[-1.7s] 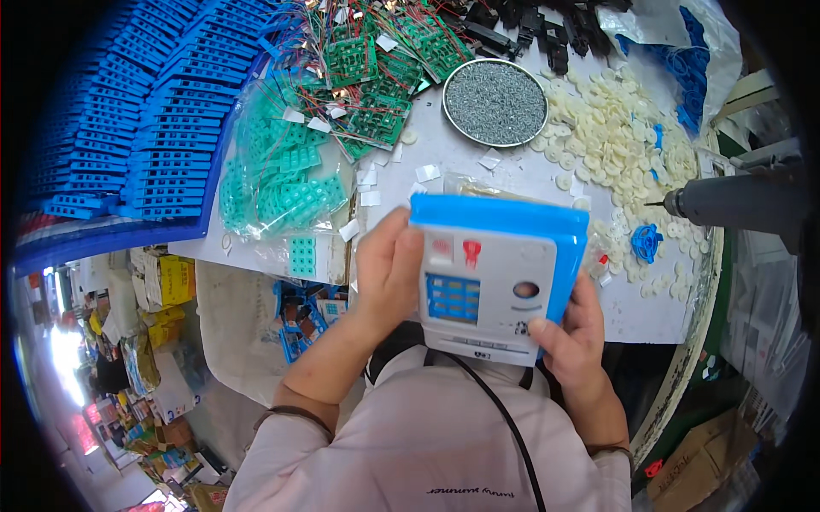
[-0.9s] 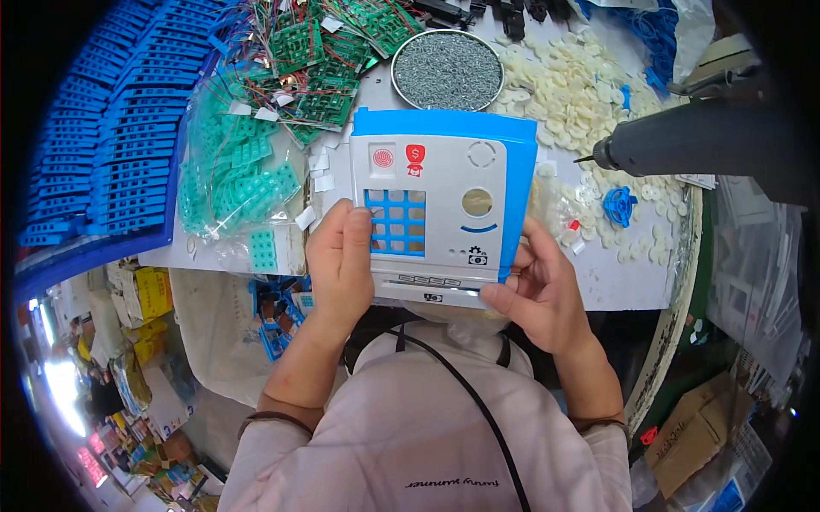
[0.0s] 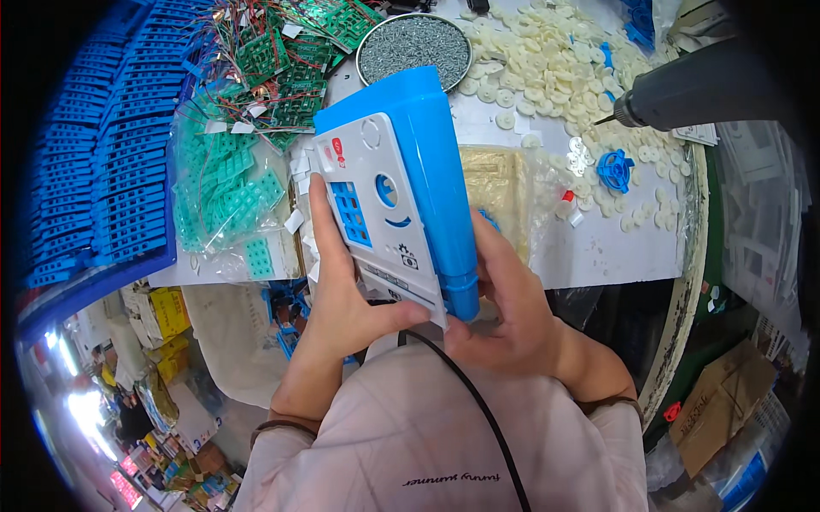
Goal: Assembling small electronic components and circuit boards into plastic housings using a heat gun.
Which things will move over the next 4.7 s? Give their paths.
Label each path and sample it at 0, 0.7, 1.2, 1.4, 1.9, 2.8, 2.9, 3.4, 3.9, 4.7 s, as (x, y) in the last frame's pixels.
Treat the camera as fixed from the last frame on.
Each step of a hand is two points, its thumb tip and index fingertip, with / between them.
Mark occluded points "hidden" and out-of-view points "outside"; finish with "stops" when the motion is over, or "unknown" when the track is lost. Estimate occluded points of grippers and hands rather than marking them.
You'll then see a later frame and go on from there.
blue plastic housing with white faceplate: (400, 195) (378, 194) (403, 190) (409, 209) (425, 249) (417, 301) (436, 271) (456, 229) (455, 222) (452, 216)
left hand: (432, 308)/(313, 180) (437, 311)/(292, 188) (402, 256)/(297, 177) (337, 227)/(329, 186) (345, 235)/(363, 242) (338, 190)/(404, 182) (358, 209)/(387, 174) (408, 212)/(391, 160) (427, 235)/(426, 190) (459, 278)/(473, 256)
right hand: (450, 322)/(452, 206) (450, 307)/(456, 209) (457, 297)/(455, 213) (477, 261)/(467, 207) (492, 232)/(478, 190) (481, 339)/(490, 343) (492, 322)/(496, 320) (507, 244)/(514, 177) (499, 236)/(501, 196) (550, 132)/(547, 117)

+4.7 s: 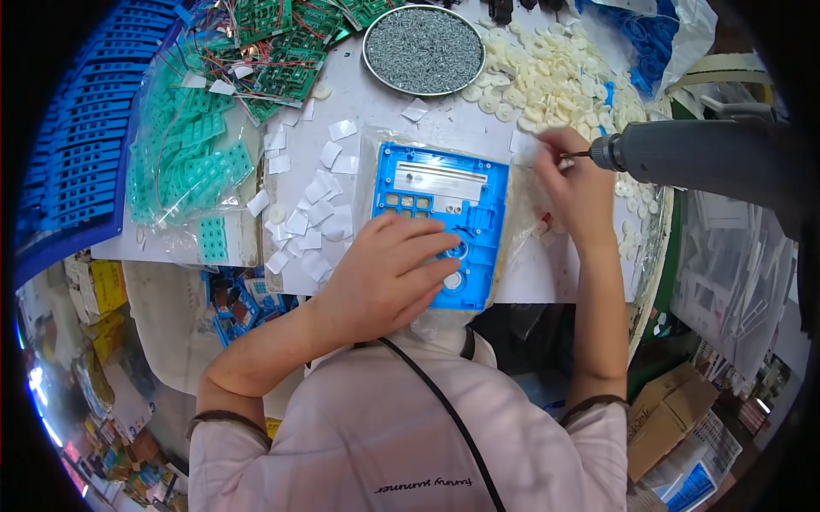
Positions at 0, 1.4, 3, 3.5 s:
gray electric screwdriver: (705, 155) (705, 155) (632, 336) (632, 319)
left hand: (435, 285)/(454, 265) (429, 280)/(447, 260) (457, 287)/(461, 277) (446, 300)/(450, 260)
right hand: (542, 155)/(542, 141) (471, 244)/(486, 239) (591, 410)/(626, 332) (579, 371)/(617, 295)

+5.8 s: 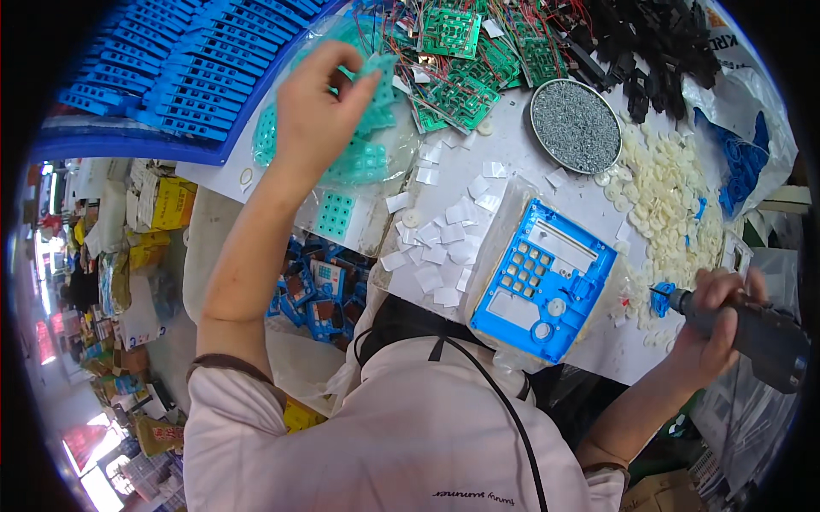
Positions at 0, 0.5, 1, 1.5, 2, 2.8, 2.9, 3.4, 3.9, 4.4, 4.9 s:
gray electric screwdriver: (743, 329) (765, 290) stops
green rubber keypad: (373, 87) (523, 304) (548, 309) (526, 270) stops
brown-backed circuit board with wires: hidden hidden hidden hidden hidden (375, 37) (423, 87) (482, 148) outside (487, 3) outside
left hand: (373, 89)/(364, 71) (484, 287)/(494, 293) (472, 292)/(480, 274) (482, 297)/(501, 287) (470, 96)/(471, 80) (318, 79)/(343, 73) (357, 109)/(381, 104) (405, 144)/(402, 93) (359, 21)/(355, 5) (294, 17)/outside (331, 35)/(336, 19)
right hand: (731, 318)/(754, 272) (539, 314)/(556, 282) (549, 312)/(548, 293) (538, 268)/(549, 239) (500, 347)/(519, 282) (493, 216)/(495, 195) (486, 213)/(489, 185) (546, 159)/(549, 164) (584, 12)/(581, 9) outside outside/(560, 5)

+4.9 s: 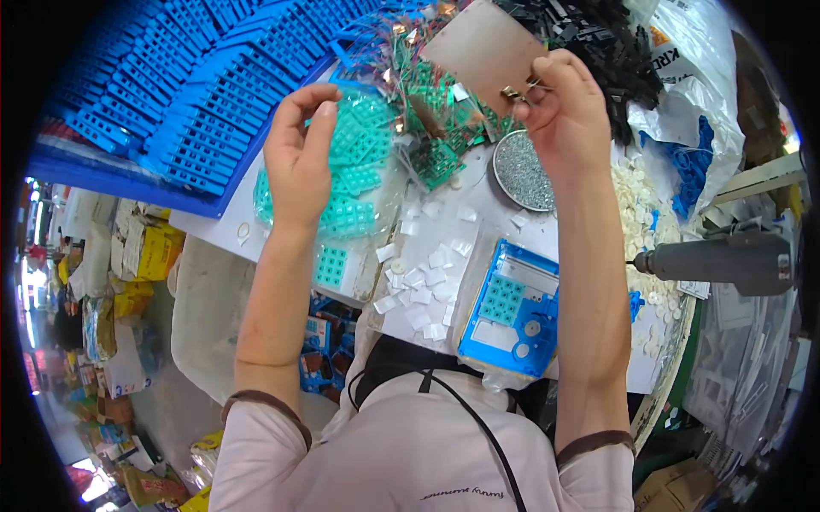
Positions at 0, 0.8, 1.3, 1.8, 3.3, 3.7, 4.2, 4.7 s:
brown-backed circuit board with wires: (486, 55) (506, 84) (512, 104) (506, 106) (493, 103) (496, 63) (522, 157) (460, 216)
left hand: (332, 106)/(335, 92) (414, 118)/(414, 112) (417, 114)/(412, 115) (419, 124)/(413, 122) (410, 140)/(405, 136) (412, 146)/(410, 138) (470, 154)/(490, 113) (440, 219)/(468, 212)
right hand: (514, 66)/(513, 72) (538, 87)/(537, 93) (560, 98)/(561, 103) (546, 101)/(545, 109) (521, 93)/(522, 104) (545, 64)/(540, 72) (598, 150)/(589, 150) (524, 243)/(515, 230)

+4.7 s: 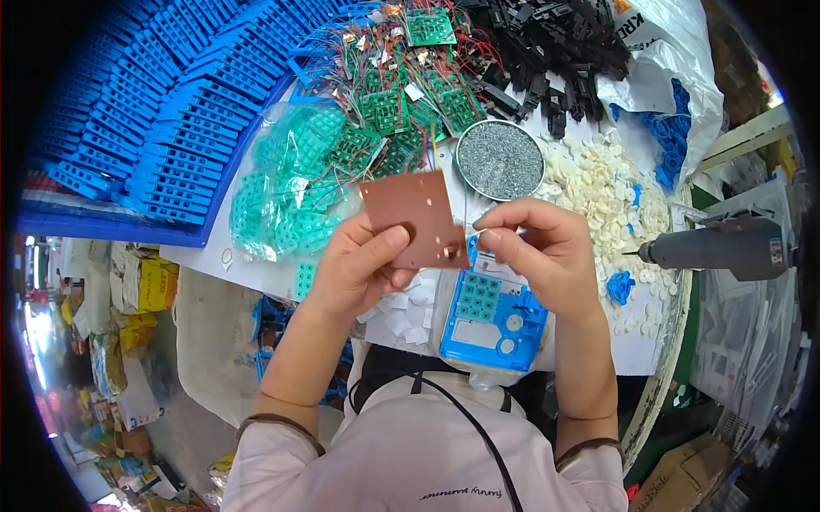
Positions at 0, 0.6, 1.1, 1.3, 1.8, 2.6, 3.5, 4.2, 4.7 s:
brown-backed circuit board with wires: (414, 220) (412, 239) (392, 225) (391, 228) (386, 233) (393, 266) (518, 386) (497, 315) (484, 299)
left hand: (391, 226)/(424, 215) (385, 239)/(415, 218) (344, 215)/(389, 212) (349, 217)/(391, 221) (345, 222)/(396, 220) (357, 265)/(389, 232) (457, 394)/(509, 357) (444, 393)/(450, 315) (427, 380)/(443, 327)
right hand: (483, 240)/(474, 227) (452, 265)/(435, 233) (450, 255)/(453, 240) (451, 261)/(450, 227) (425, 270)/(423, 259) (403, 307)/(381, 259) (511, 425)/(515, 360) (511, 314)/(509, 296) (489, 291)/(495, 275)

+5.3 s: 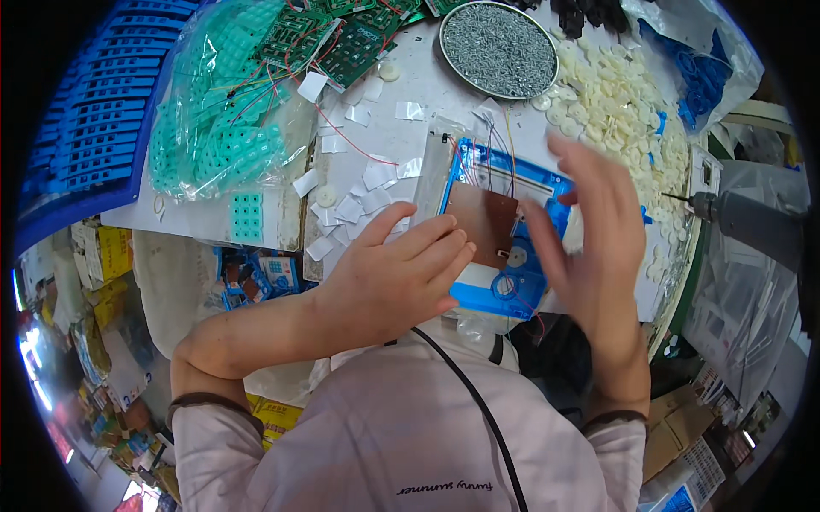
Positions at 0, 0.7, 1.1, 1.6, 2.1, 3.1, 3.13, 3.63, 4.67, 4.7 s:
gray electric screwdriver: (752, 225) (752, 225) (752, 225) (735, 195) (702, 308) (676, 274) (675, 273) (670, 273) (659, 329) (659, 325)
left hand: (444, 303)/(466, 251) (492, 82)/(490, 69) (483, 39)/(474, 33) (518, 78)/(514, 70) (501, 240)/(510, 235) (517, 55)/(492, 49) (521, 62)/(497, 55) (469, 272)/(464, 261) (441, 252)/(429, 255) (431, 245)/(413, 250)
right hand: (514, 224)/(527, 169) (475, 297)/(483, 245) (567, 324)/(588, 261) (709, 175)/(713, 121) (685, 371)/(708, 284) (587, 257)/(622, 218) (580, 252)/(617, 215) (529, 245)/(568, 217) (546, 358)/(582, 298) (534, 342)/(568, 287)

